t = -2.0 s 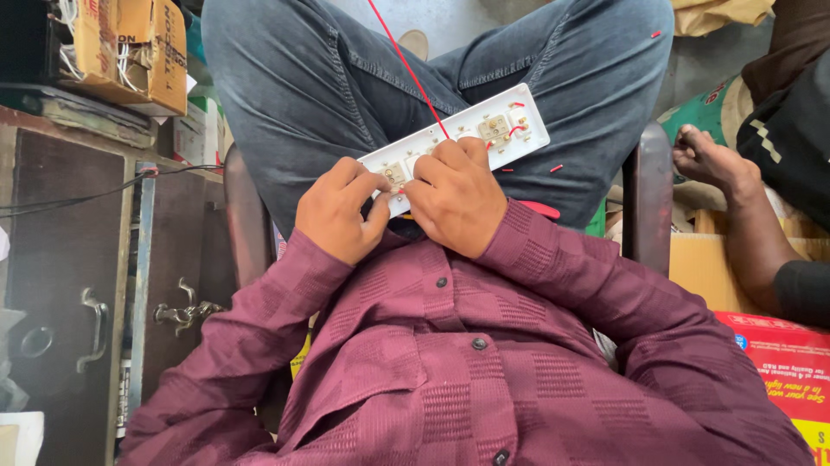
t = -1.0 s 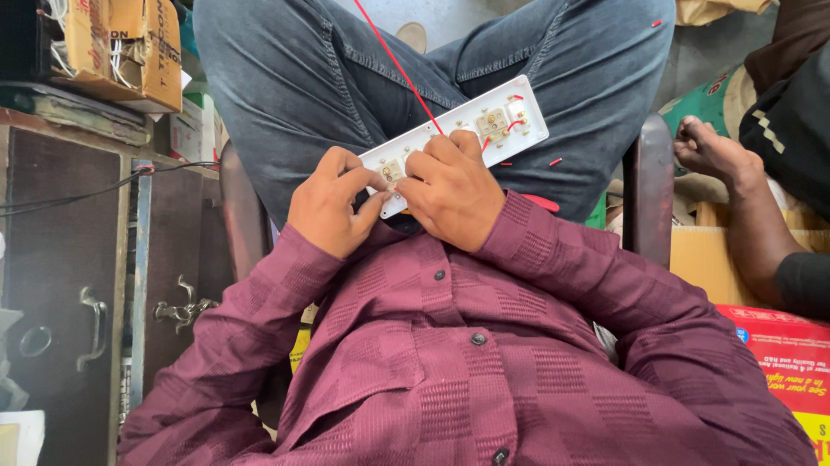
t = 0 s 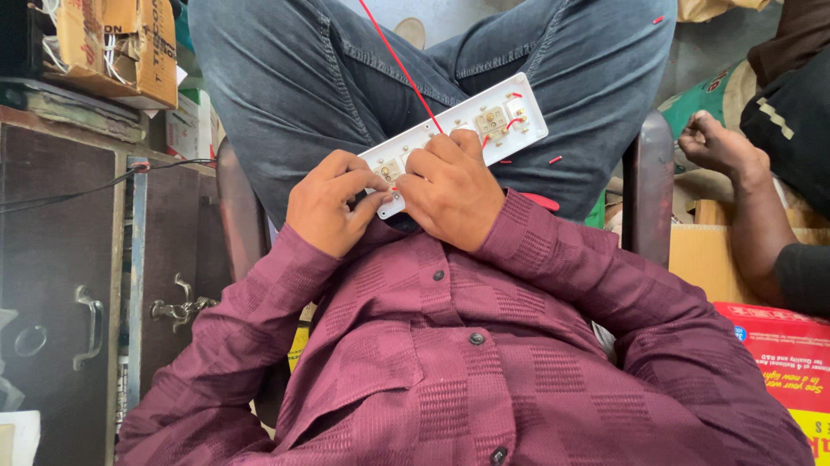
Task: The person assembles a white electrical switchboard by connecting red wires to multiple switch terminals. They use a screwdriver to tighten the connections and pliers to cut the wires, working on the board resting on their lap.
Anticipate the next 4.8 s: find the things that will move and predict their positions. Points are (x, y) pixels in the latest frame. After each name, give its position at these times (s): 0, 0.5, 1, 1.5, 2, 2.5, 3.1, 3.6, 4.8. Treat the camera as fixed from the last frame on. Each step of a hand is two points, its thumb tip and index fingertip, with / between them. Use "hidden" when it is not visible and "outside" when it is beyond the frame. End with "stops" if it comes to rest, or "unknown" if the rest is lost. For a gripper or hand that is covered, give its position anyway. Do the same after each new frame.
white switchboard: (449, 138) (450, 165) (438, 157) (443, 149) (447, 138) (419, 130) (383, 143) (390, 153) (399, 141)
long red wire: (403, 69) (411, 98) (379, 85) (392, 76) (398, 65) (364, 66) (335, 71) (342, 84) (352, 64)
green and yellow screwdriver: hidden hidden hidden hidden (419, 206) (419, 206) (419, 206) (421, 216) (372, 169)
red-handled pliers: (534, 202) (534, 202) (534, 202) (534, 202) (534, 202) (465, 205) (444, 198) (397, 147) (397, 147)
left hand: (387, 197)/(381, 187) (386, 224)/(382, 210) (375, 222)/(364, 204) (377, 212)/(374, 194) (383, 203)/(378, 184) (365, 206)/(347, 146) (351, 210)/(328, 151) (341, 195)/(334, 177) (346, 182)/(351, 168)
right hand: (403, 202)/(406, 191) (401, 223)/(412, 219) (394, 218)/(396, 217) (400, 208)/(402, 208) (423, 194)/(425, 180) (471, 213)/(462, 189) (486, 159)/(476, 158) (454, 232)/(446, 211) (391, 178)/(384, 160)

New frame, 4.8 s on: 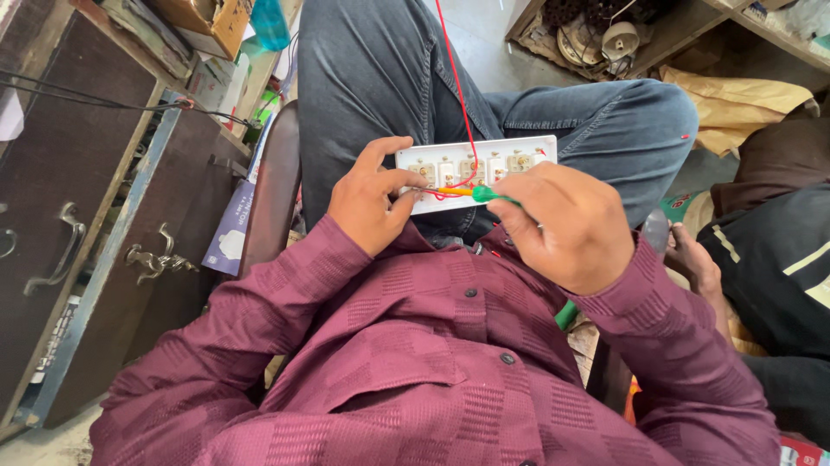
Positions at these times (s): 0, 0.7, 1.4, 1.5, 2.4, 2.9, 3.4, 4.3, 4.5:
white switchboard: (476, 173) (484, 168) (493, 161) (495, 160) (501, 157) (497, 157) (511, 176) (497, 182) (501, 184)
long red wire: (460, 93) (471, 90) (480, 79) (481, 77) (486, 73) (483, 75) (470, 76) (443, 98) (374, 85)
green and yellow screwdriver: (477, 193) (493, 187) (488, 196) (494, 196) (506, 190) (490, 209) (567, 220) (597, 255) (597, 255)
left hand: (411, 195)/(421, 184) (419, 189)/(428, 178) (423, 184)/(432, 174) (424, 182)/(433, 172) (426, 180)/(439, 173) (424, 176)/(434, 167) (431, 185)/(449, 148) (440, 152)/(460, 124) (400, 135)/(403, 102)
right hand: (496, 206)/(502, 189) (510, 202)/(518, 184) (490, 237)/(499, 209) (495, 236)/(498, 208) (507, 247)/(496, 218) (481, 249)/(480, 224) (581, 238)/(572, 223) (564, 156)/(554, 146) (575, 166)/(564, 155)

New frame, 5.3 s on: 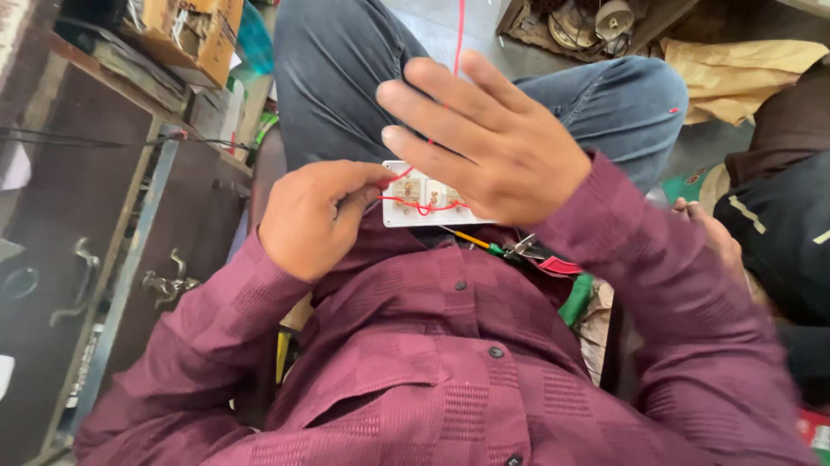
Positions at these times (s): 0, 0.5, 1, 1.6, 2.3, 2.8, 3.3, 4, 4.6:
white switchboard: (447, 197) (447, 197) (460, 180) (450, 175) (455, 179) (465, 187) stops
long red wire: (456, 71) (442, 148) (495, 148) (489, 141) (495, 131) (495, 129) (480, 112) (505, 112) (483, 104)
red-handled pliers: (543, 256) (543, 256) (543, 256) (543, 256) (543, 256) (543, 256) (553, 227) (529, 200) (506, 221)
left hand: (365, 190)/(383, 172) (335, 174)/(342, 172) (326, 163)/(319, 186) (293, 178)/(302, 180) (291, 182)/(295, 177) (432, 196)/(434, 188) (430, 170)/(429, 166) (451, 176)/(458, 168) (460, 184)/(491, 172)
right hand: (458, 158)/(427, 134) (477, 158)/(463, 148) (439, 193)/(431, 189) (439, 189)/(431, 186) (430, 191)/(433, 188) (496, 201)/(502, 175) (549, 262)/(546, 202) (494, 234)/(488, 174) (489, 255)/(477, 220)

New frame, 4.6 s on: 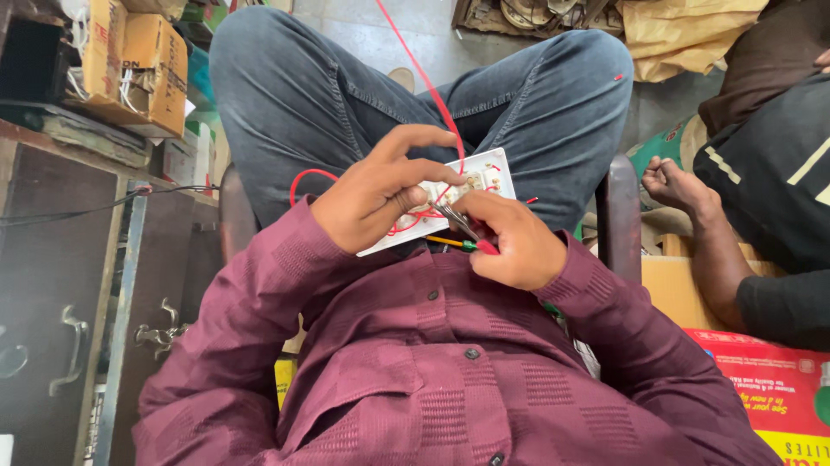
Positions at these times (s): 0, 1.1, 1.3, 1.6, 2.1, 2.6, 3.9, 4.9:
long red wire: (442, 107) (334, 112) (333, 114) (379, 93) (352, 83) (336, 91) (337, 75) (486, 76)
red-handled pliers: (472, 232) (475, 218) (475, 219) (462, 227) (486, 213) (475, 226) (531, 156) (554, 156)
left hand: (430, 194)/(460, 177) (434, 209)/(434, 194) (437, 207)/(438, 198) (453, 215)/(408, 214) (425, 203)/(395, 188) (437, 202)/(403, 205) (434, 195)/(410, 177) (413, 196)/(425, 180)
right hand: (478, 258)/(460, 224) (468, 236)/(466, 181) (468, 233)/(471, 190) (455, 245)/(453, 204) (474, 238)/(478, 185) (465, 244)/(463, 193) (504, 180)/(529, 120) (464, 164)/(458, 153)

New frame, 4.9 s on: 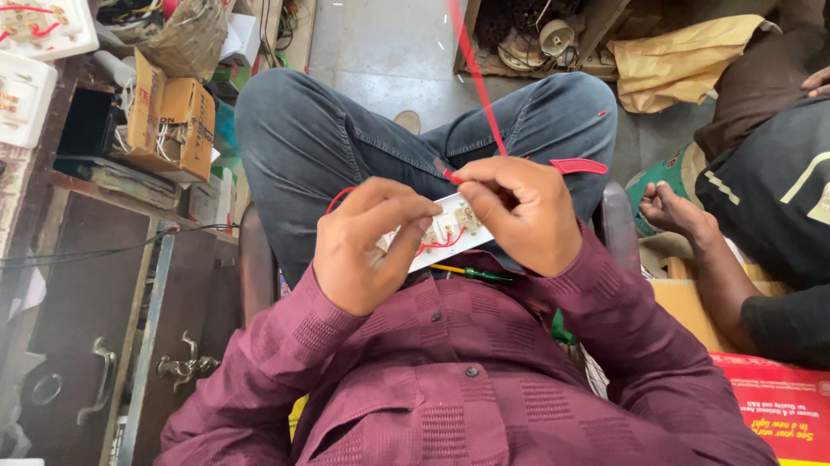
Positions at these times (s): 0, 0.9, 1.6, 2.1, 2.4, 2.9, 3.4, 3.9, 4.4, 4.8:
long red wire: (488, 106) (461, 121) (449, 125) (439, 120) (461, 126) (463, 129) (461, 128) (461, 132) (439, 132) (315, 164)
left hand: (422, 221)/(433, 205) (423, 220)/(427, 210) (421, 226)/(418, 200) (420, 237)/(434, 207) (430, 238)/(429, 230) (430, 224)/(433, 232) (433, 242)/(433, 224) (428, 231)/(431, 244) (431, 233)/(415, 236) (431, 245)/(462, 187)
right hand: (471, 189)/(465, 180) (442, 221)/(440, 205) (435, 233)/(426, 218) (454, 227)/(448, 221) (439, 235)/(435, 219) (439, 237)/(438, 220) (445, 229)/(441, 219) (443, 234)/(439, 223) (440, 230)/(430, 224) (428, 245)/(427, 230)

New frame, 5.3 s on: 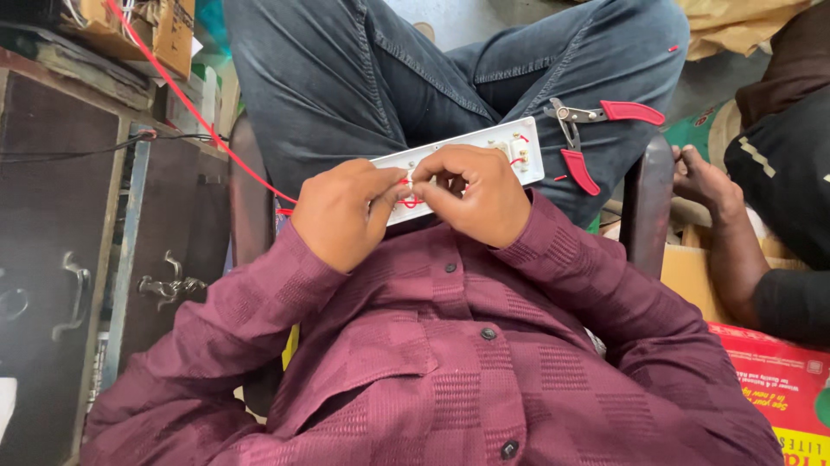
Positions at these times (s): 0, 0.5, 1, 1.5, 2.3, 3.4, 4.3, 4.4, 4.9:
white switchboard: (447, 172) (451, 172) (450, 171) (450, 170) (460, 167) (469, 158) stops
long red wire: (207, 127) (242, 125) (258, 123) (255, 121) (270, 92) (274, 98) (268, 90) stops
green and yellow screwdriver: hidden hidden hidden hidden (486, 220) (488, 158) (443, 170) stops
left hand: (400, 193)/(400, 182) (395, 204)/(394, 197) (408, 200)/(397, 201) (402, 202)/(398, 199) (423, 211)/(417, 183) (422, 175)/(433, 167) (419, 169)/(429, 166) stops
right hand: (420, 188)/(421, 181) (436, 177)/(434, 171) (427, 185)/(421, 178) (424, 188)/(420, 179) (512, 243)/(515, 229) (524, 158)/(521, 142) (460, 203)/(472, 181) (480, 203)/(465, 175) (458, 199)/(470, 180)

